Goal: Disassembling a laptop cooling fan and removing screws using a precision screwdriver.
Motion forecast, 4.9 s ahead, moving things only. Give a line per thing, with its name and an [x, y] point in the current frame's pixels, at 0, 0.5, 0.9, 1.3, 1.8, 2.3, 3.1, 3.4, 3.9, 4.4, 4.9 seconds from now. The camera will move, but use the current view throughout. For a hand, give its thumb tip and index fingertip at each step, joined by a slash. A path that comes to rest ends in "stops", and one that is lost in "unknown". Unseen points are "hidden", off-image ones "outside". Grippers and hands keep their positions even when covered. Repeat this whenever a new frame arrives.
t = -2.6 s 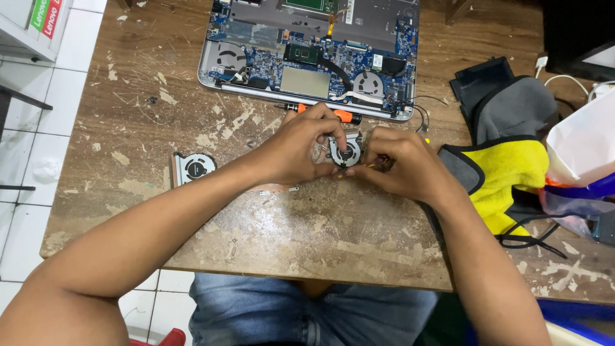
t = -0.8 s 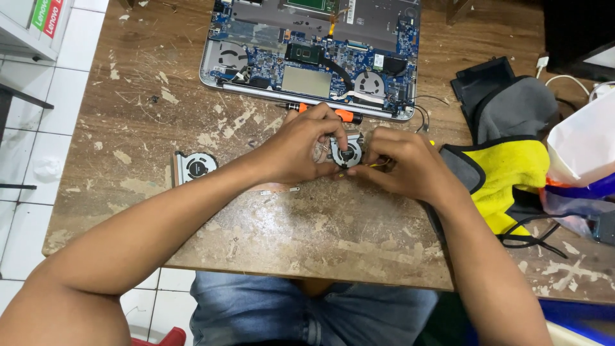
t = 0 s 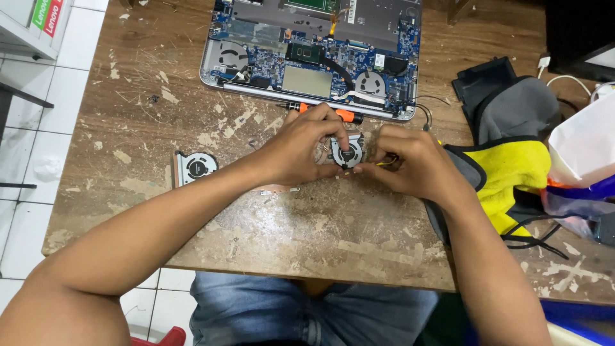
right hand: [358, 169]/[379, 162] [351, 177]/[369, 171] [352, 177]/[370, 174] [351, 174]/[370, 171] [353, 169]/[374, 168] [352, 179]/[372, 176] [353, 179]/[372, 176] [352, 173]/[371, 172] [352, 174]/[372, 172] [349, 175]/[370, 173] [353, 181]/[371, 177]

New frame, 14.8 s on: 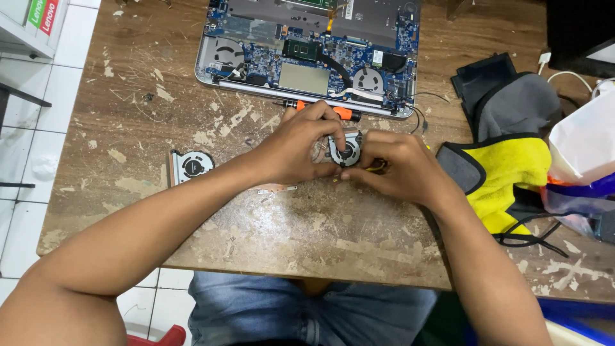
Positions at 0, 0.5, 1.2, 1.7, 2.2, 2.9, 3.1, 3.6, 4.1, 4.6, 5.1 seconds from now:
dual-fan laptop heatsink assembly: [345, 152] [345, 152] [344, 150] [346, 170] [343, 169] [339, 162] [338, 158] [347, 160] [341, 151] [339, 158] [340, 162]
small yellow-handled brush: [371, 169] [371, 171] [386, 147] [386, 143] [389, 143] [383, 149] [389, 143] [408, 124] [394, 134] [386, 122] [371, 144]
left hand: [329, 169]/[337, 151] [330, 169]/[338, 152] [336, 168]/[349, 129] [342, 186]/[352, 140] [334, 187]/[342, 146] [328, 184]/[348, 136] [330, 179]/[352, 132] [331, 162]/[353, 147] [322, 171]/[351, 128] [326, 195]/[338, 141] [330, 193]/[334, 141]
right hand: [347, 174]/[366, 171] [349, 178]/[368, 173] [361, 143]/[386, 148] [364, 135]/[388, 144] [365, 136]/[390, 145] [359, 150]/[385, 151] [363, 143]/[394, 145] [399, 112]/[413, 116] [375, 124]/[388, 125] [379, 125]/[375, 117] [373, 138]/[388, 147]

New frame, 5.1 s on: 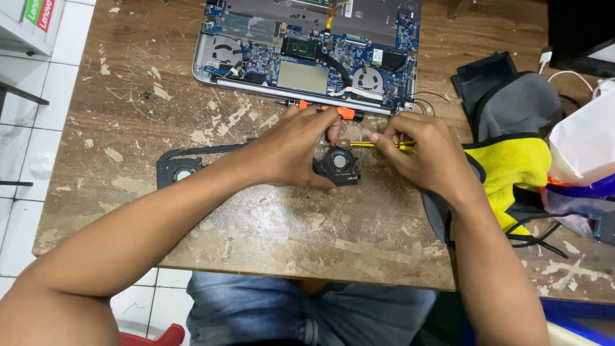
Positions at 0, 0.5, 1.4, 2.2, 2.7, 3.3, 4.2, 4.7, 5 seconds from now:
small yellow-handled brush: [371, 144] [380, 133] [370, 144] [372, 142] [373, 139] [386, 126] [378, 136] [368, 147] [360, 148]
right hand: [373, 138]/[387, 147] [384, 123]/[399, 134] [370, 138]/[393, 145] [371, 135]/[397, 142] [373, 133]/[398, 142] [387, 117]/[411, 128] [378, 128]/[406, 135] [370, 145]/[397, 144] [360, 146]/[386, 144]

